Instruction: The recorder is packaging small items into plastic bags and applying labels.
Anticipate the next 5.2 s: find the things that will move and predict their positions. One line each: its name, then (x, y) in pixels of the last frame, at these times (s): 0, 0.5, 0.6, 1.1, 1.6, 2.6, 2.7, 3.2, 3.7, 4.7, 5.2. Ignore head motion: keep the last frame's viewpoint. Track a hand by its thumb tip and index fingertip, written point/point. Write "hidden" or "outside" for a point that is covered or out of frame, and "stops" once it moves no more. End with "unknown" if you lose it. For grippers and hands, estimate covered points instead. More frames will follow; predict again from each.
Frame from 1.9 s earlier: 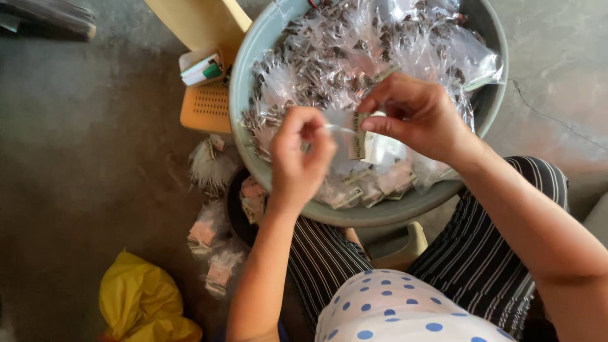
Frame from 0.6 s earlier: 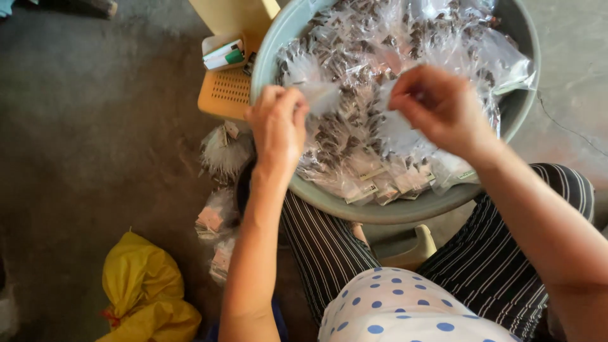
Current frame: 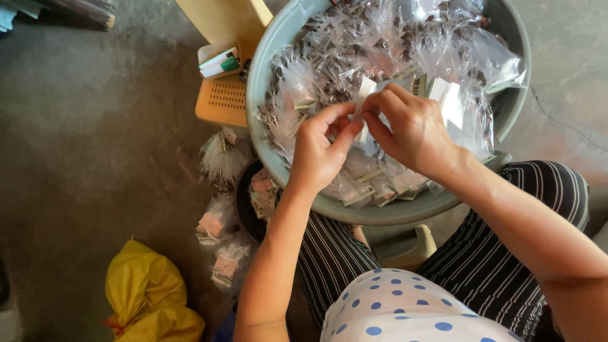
bundle of labeled clear bags on a string: (418, 112) (414, 107) (413, 106) (401, 144) (396, 145) (380, 146) (376, 147) (377, 149) (383, 155) (394, 143) (391, 144)
small clear bag with paper label: (363, 109) (360, 127) (361, 129) (378, 120) hidden hidden hidden hidden hidden hidden hidden
small clear bag with paper label: hidden hidden hidden (300, 86) (299, 93) (333, 100) (344, 108) (349, 134) (359, 136) hidden hidden
small clear bag with paper label: hidden hidden hidden hidden hidden hidden hidden hidden (288, 118) (296, 112) (294, 90)
left hand: (364, 126)/(361, 110) (352, 122)/(355, 116) (351, 123)/(353, 119) (381, 122)/(386, 115) (301, 116)/(304, 110) (334, 120)/(330, 108) (348, 127)/(345, 111) (349, 124)/(355, 114) (360, 131)/(358, 128) (295, 131)/(298, 128) (288, 108)/(290, 111)
right hand: (367, 110)/(369, 110) (365, 120)/(362, 114) (364, 122)/(363, 117) (387, 121)/(396, 115) (413, 115)/(409, 114) (365, 110)/(365, 109) (353, 114)/(354, 112) (356, 118)/(352, 115) (365, 130)/(367, 123) (439, 108)/(438, 108) (401, 120)/(399, 111)

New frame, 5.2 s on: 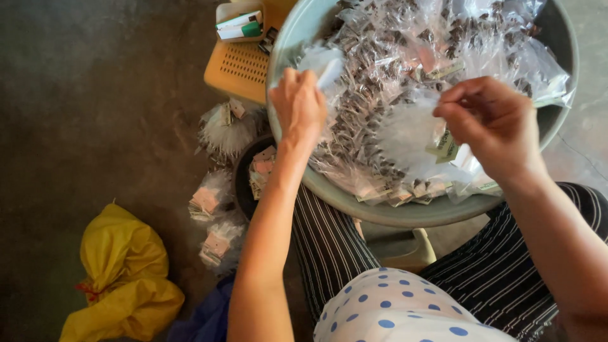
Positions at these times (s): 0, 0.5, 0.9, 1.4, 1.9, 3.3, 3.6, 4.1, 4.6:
bundle of labeled clear bags on a string: (427, 138) (425, 141) (461, 126) (451, 137) (493, 127) (420, 151) (417, 141) (420, 146) (433, 143)
small clear bag with paper label: (321, 68) (401, 105) (405, 119) (450, 109) hidden hidden hidden hidden hidden
small clear bag with paper label: hidden hidden hidden hidden hidden (405, 114) (394, 77) (424, 91) (425, 99)
left hand: (313, 86)/(315, 89) (391, 125)/(402, 111) (394, 126)/(397, 123) (455, 108)/(462, 98) (436, 58)/(428, 74) (400, 114)/(413, 105) (365, 87)/(369, 83) (418, 110)/(422, 93) (414, 119)/(418, 114)
right hand: (443, 115)/(444, 104) (407, 110)/(405, 112) (411, 131)/(412, 125) (455, 124)/(454, 120) (442, 170)/(447, 164) (432, 100)/(436, 94) (429, 102)/(432, 100) (422, 102)/(425, 102) (423, 117)/(422, 109)

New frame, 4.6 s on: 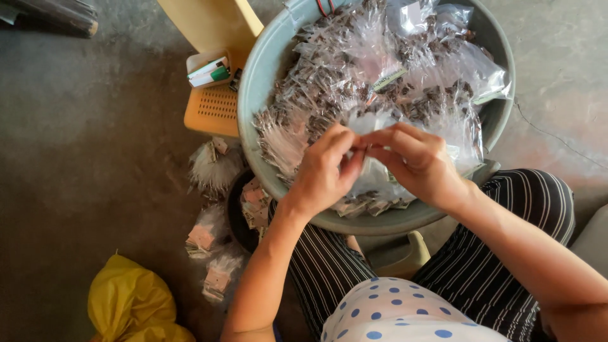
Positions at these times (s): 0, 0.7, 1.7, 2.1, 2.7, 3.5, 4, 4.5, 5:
bundle of labeled clear bags on a string: (382, 171) (407, 152) (385, 168) (391, 162) (404, 158) (437, 149) (393, 156) (377, 165) (355, 175)
small clear bag with paper label: (383, 69) (383, 69) (376, 120) (376, 129) hidden hidden hidden hidden hidden
small clear bag with paper label: (486, 81) (486, 81) (486, 81) (486, 81) (486, 81) (476, 54) (372, 95) (365, 113) hidden
left hand: (364, 149)/(366, 145) (406, 107)/(406, 102) (375, 143)/(381, 126) (370, 139)/(373, 137) (409, 128)/(407, 124) (446, 65)/(449, 65) (372, 117)/(373, 99) (364, 136)/(369, 127) (373, 164)/(341, 121)
right hand: (369, 148)/(366, 142) (442, 126)/(446, 122) (381, 130)/(383, 133) (380, 144)/(376, 135) (431, 148)/(433, 145) (428, 158)/(430, 150) (402, 118)/(407, 115) (372, 133)/(370, 128) (360, 135)/(352, 127)

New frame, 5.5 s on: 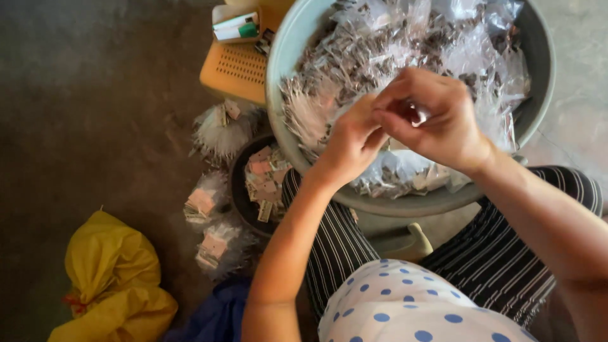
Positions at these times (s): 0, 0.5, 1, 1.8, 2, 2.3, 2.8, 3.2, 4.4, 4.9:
bundle of labeled clear bags on a string: (394, 160) (395, 142) (399, 131) (385, 140) (384, 137) (381, 133) (378, 135) (377, 135) (129, 168) (156, 145)
left hand: (401, 131)/(403, 124) (406, 110)/(412, 106) (408, 122)/(417, 114) (390, 107)/(387, 98) (395, 127)/(387, 100) (395, 116)/(391, 110) (396, 119)/(394, 108) (394, 131)/(392, 121) (156, 142)/(152, 138) (271, 142)/(271, 140)
right hand: (381, 118)/(386, 108) (406, 111)/(408, 100) (427, 92)/(440, 83) (406, 120)/(404, 121) (398, 124)/(390, 119) (408, 107)/(405, 105) (410, 120)/(400, 115) (418, 119)/(405, 111) unknown

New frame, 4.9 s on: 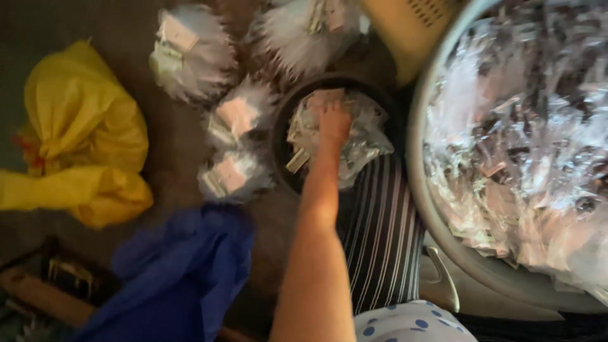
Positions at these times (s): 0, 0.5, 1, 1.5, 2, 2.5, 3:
thin clear plastic string: hidden hidden outside outside outside outside (603, 296)
left hand: (347, 114)/(347, 111) (304, 86)/(310, 77) outside outside outside outside (469, 277)/(476, 268)

